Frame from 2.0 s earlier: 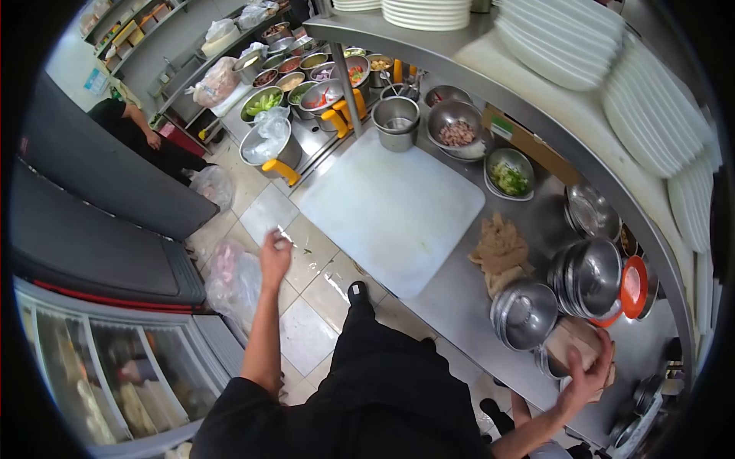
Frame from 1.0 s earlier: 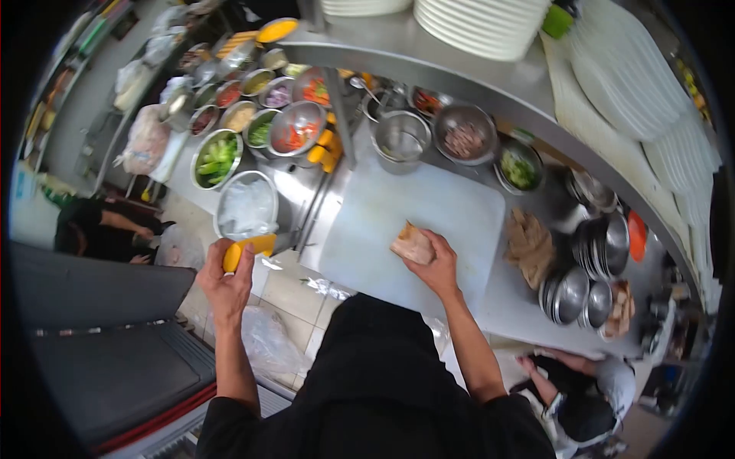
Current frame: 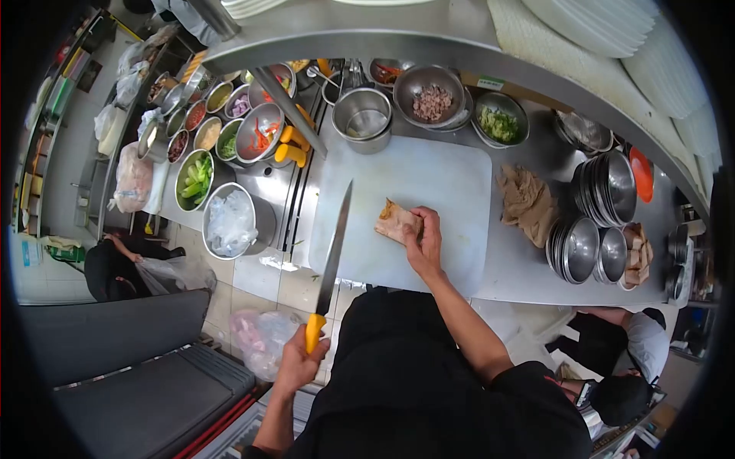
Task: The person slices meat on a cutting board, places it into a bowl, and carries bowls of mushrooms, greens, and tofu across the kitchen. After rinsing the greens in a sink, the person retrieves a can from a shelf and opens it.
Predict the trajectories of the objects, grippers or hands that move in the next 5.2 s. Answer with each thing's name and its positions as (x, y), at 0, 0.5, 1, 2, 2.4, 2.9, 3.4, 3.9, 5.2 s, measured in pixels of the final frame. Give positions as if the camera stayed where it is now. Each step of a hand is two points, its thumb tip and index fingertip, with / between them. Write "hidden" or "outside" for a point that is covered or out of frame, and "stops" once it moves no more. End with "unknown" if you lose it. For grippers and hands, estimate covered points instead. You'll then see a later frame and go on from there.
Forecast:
yellow-handled knife: (328, 275) (374, 274) (375, 275) (392, 237) (360, 235) (386, 235) (440, 256) (389, 275) (398, 257)
left hand: (326, 335)/(322, 335) (357, 321)/(344, 332) (355, 326)/(339, 338) (378, 275)/(365, 287) (348, 281)/(337, 295) (363, 285)/(345, 281) (407, 287)/(390, 275) (368, 319)/(353, 331) (379, 300)/(358, 314)
right hand: (408, 224)/(414, 209) (408, 224)/(414, 210) (409, 223)/(413, 209) (407, 223)/(417, 207) (402, 212)/(406, 203) (505, 277)/(508, 276) (460, 272)/(463, 261) (450, 248)/(459, 231) (415, 234)/(425, 214)

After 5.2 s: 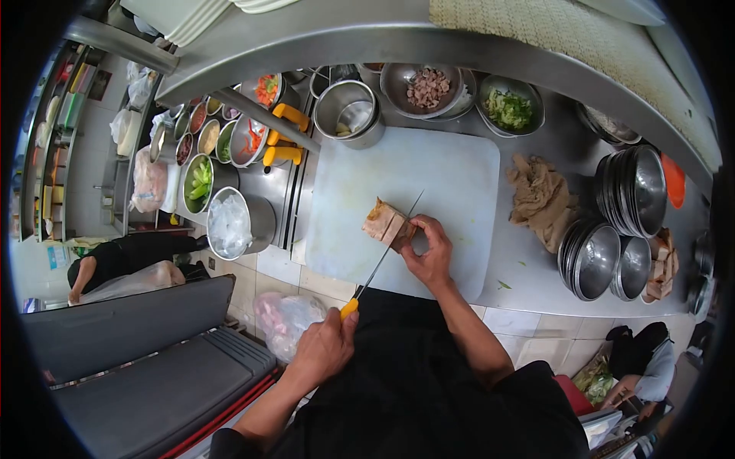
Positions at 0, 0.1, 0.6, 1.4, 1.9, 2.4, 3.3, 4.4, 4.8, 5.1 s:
block of pork belly: (388, 225) (389, 224) (388, 224) (390, 225) (385, 222) (385, 220) (386, 220) (393, 218) (394, 218) (372, 229)
yellow-handled knife: (376, 270) (382, 260) (394, 246) (395, 240) (348, 266) (341, 272) (370, 242) (389, 220) (375, 230) (316, 259)
left hand: (355, 312)/(337, 322) (361, 302)/(345, 312) (373, 283)/(361, 292) (361, 291)/(355, 298) (317, 311)/(308, 323) (310, 316)/(295, 330) (342, 277)/(331, 290) (356, 260)/(351, 269) (342, 276)/(337, 285) (283, 313)/(297, 331)
right hand: (406, 238)/(416, 217) (406, 237)/(416, 217) (407, 233)/(415, 216) (409, 228)/(417, 212) (388, 219)/(398, 207) (391, 219)/(397, 205) (390, 220)/(398, 204) (392, 215)/(401, 200) (391, 214)/(401, 200) (376, 245)/(376, 227)

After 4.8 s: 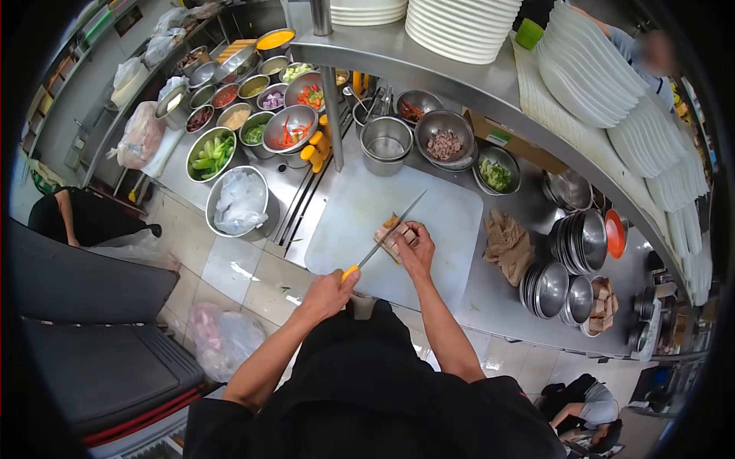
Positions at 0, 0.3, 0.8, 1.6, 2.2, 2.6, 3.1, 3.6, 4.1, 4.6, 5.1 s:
block of pork belly: (396, 238) (391, 236) (390, 235) (405, 240) (405, 240) (408, 242) (399, 235) (389, 255) (209, 269) (232, 193) (155, 88)
yellow-handled knife: (378, 244) (327, 255) (253, 267) (289, 201) stops
brown cloth: (508, 246) (508, 246) (508, 246) (506, 242) (493, 288) (476, 282) (480, 289) stops
small steel bowl: (551, 289) (551, 289) (551, 289) (551, 289) (551, 289) (551, 289) (543, 290) (567, 291) (269, 262) (241, 193) (161, 91)
left hand: (357, 271)/(340, 284) (298, 293)/(298, 319) (236, 283)/(227, 312) (343, 271)/(334, 268) (344, 302)/(335, 300) (416, 262)/(394, 213) (407, 244)/(387, 211) (386, 261)/(376, 226) (225, 286)/(203, 223) (177, 182)/(178, 170) (144, 100)/(144, 101)
right hand: (397, 232)/(406, 224) (392, 249)/(399, 232) (390, 247)/(383, 235) (498, 238)/(518, 228) (494, 295)/(502, 278) (471, 291)/(475, 273) (552, 301)/(566, 301) (580, 300)/(583, 302) (285, 252)/(298, 255) (251, 186)/(254, 190) (185, 80)/(191, 85)

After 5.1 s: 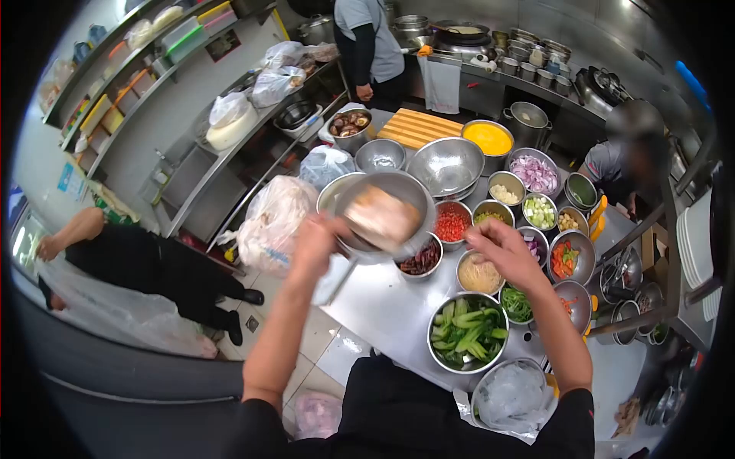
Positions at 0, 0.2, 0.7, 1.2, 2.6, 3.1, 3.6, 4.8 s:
block of pork belly: (382, 216) (334, 120) (401, 116) (401, 129) stops
small steel bowl: (384, 216) (335, 116) (402, 115) (402, 127) stops
shallow steel bowl: (380, 157) (380, 157) (385, 161) (377, 160) (598, 388) stops
steel pot of mushrooms: (350, 126) (350, 126) (350, 126) (350, 126) (350, 126) (342, 112) (330, 94) (389, 313)
left hand: (346, 224)/(345, 224) (318, 132)/(315, 137) (396, 118)/(396, 122) (391, 132)/(390, 135) (335, 139)/(335, 142) unknown
right hand: (471, 236)/(468, 238) (420, 187)/(425, 189) (389, 173)/(396, 179) (392, 164)/(390, 176) (584, 407)/(582, 405) unknown

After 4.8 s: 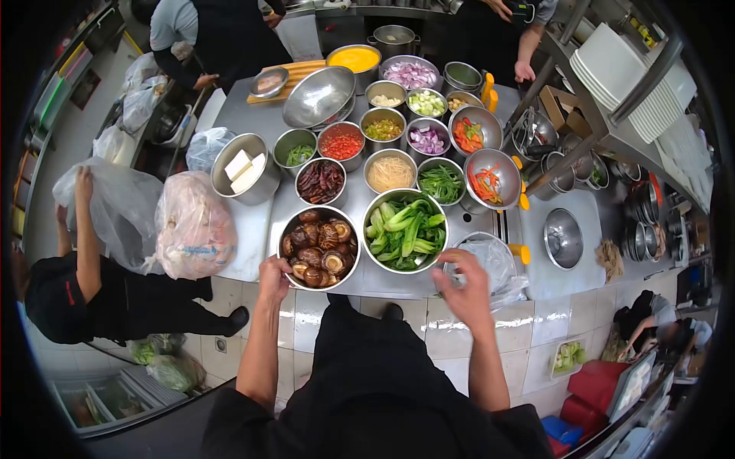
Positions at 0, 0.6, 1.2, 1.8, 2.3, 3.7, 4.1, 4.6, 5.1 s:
steel pot of mushrooms: (319, 248) (262, 266) (278, 304) (385, 269) (370, 272) hidden hidden hidden hidden
steel pot of bok choy: (405, 231) (399, 237) (391, 221) (445, 233) (282, 281) (159, 335) (123, 349) (113, 350) (104, 349)
left hand: (289, 263)/(285, 256) (239, 293)/(243, 275) (254, 326)/(254, 314) (365, 261)/(365, 264) (241, 303)/(236, 299) (158, 363)/(154, 362) (129, 368)/(127, 368) (118, 366)/(117, 366) (104, 362)/(104, 363)
right hand: (439, 269)/(445, 257) (431, 215)/(436, 213) (432, 225)/(434, 224) (490, 263)/(493, 260) (316, 281)/(316, 284) (115, 284)/(106, 279) (103, 263)/(98, 257) (104, 293)/(102, 291) (96, 315)/(95, 315)

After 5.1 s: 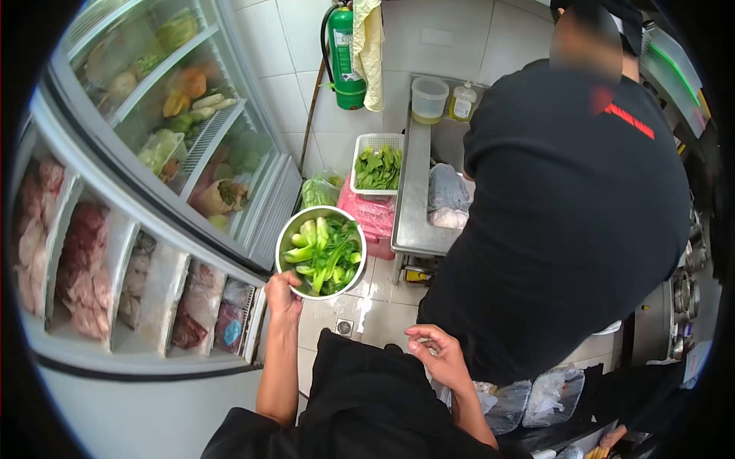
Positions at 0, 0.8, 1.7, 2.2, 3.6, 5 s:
steel pot of bok choy: (320, 252) (378, 151) (472, 150) (494, 162) (474, 156) (477, 165)
left hand: (294, 275)/(290, 269) (352, 154)/(352, 148) (457, 146)/(457, 145) (482, 155)/(481, 155) (461, 150)/(460, 149) (478, 140)/(478, 143)
right hand: (412, 342)/(410, 330) (396, 265)/(400, 262) (430, 264)/(431, 265) (432, 265)/(433, 267) (493, 162)/(494, 166) (482, 176)/(484, 178)

